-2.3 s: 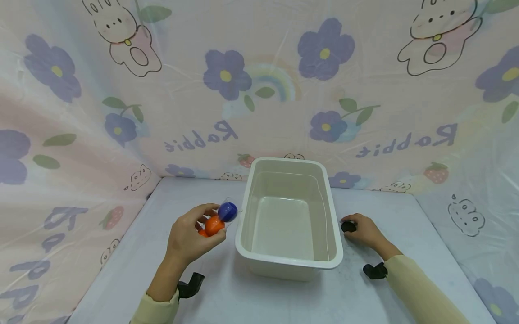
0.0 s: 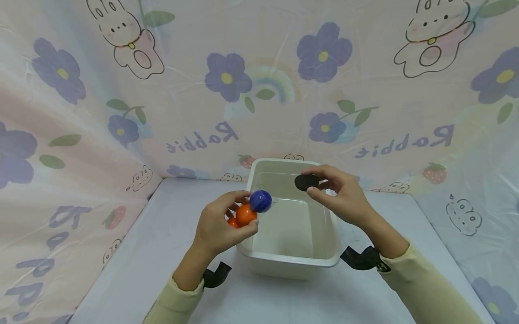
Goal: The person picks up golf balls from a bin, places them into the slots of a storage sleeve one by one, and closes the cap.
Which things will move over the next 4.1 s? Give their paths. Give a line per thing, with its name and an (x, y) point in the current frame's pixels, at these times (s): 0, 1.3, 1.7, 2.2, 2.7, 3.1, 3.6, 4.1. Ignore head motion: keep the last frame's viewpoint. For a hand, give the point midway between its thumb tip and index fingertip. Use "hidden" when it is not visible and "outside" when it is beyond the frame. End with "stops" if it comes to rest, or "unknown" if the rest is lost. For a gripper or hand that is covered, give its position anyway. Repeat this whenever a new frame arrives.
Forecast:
clear sleeve with orange and blue golf balls: (247, 212) (256, 214) (256, 217) (255, 221) (255, 225) (256, 225) (257, 225) (258, 216)
black round cap: (307, 182) (280, 200) (282, 205) (282, 212) (283, 218) (281, 219) (282, 218) (280, 208)
left hand: (255, 210) (265, 212) (267, 216) (269, 222) (270, 226) (271, 227) (274, 226) (269, 216)
right hand: (309, 184) (282, 203) (285, 208) (284, 214) (283, 222) (283, 222) (283, 223) (290, 212)

